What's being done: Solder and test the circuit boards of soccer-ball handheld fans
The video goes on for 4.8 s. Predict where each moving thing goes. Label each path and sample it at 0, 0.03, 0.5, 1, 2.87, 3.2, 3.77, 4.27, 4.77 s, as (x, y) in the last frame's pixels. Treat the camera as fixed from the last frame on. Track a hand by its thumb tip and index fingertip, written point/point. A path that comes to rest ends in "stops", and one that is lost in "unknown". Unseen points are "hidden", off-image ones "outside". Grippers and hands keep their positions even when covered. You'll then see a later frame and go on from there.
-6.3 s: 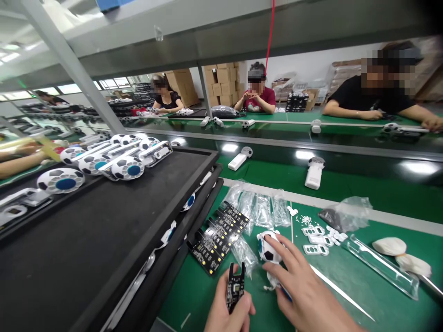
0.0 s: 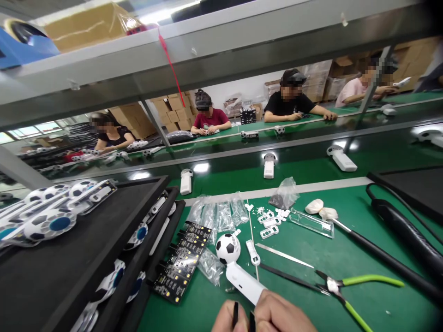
white soccer-ball handheld fan: (237, 273) (237, 273) (237, 273) (237, 273) (239, 265) (239, 265) (240, 261) stops

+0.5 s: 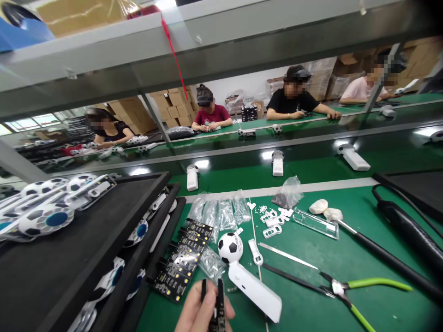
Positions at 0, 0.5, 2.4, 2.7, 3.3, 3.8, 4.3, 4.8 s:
white soccer-ball handheld fan: (242, 276) (242, 276) (240, 265) (239, 264) (241, 261) (241, 261) (241, 261) (245, 268)

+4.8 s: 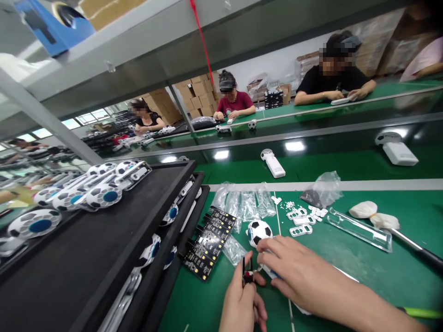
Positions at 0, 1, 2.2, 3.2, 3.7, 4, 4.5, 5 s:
small black circuit board: (247, 274) (247, 273) (251, 273) (251, 274) (252, 272) (252, 270) (251, 267) (252, 266)
left hand: (254, 282)/(249, 256) (253, 278)/(250, 257) (255, 284)/(259, 263) (254, 288)/(260, 266) (256, 285)/(255, 257) unknown
right hand: (271, 276)/(263, 271) (256, 272)/(260, 275) (254, 279)/(264, 280) (256, 273)/(261, 280) (277, 277)/(265, 274) (274, 275)/(260, 271) (264, 269)/(261, 273) (261, 273)/(258, 272)

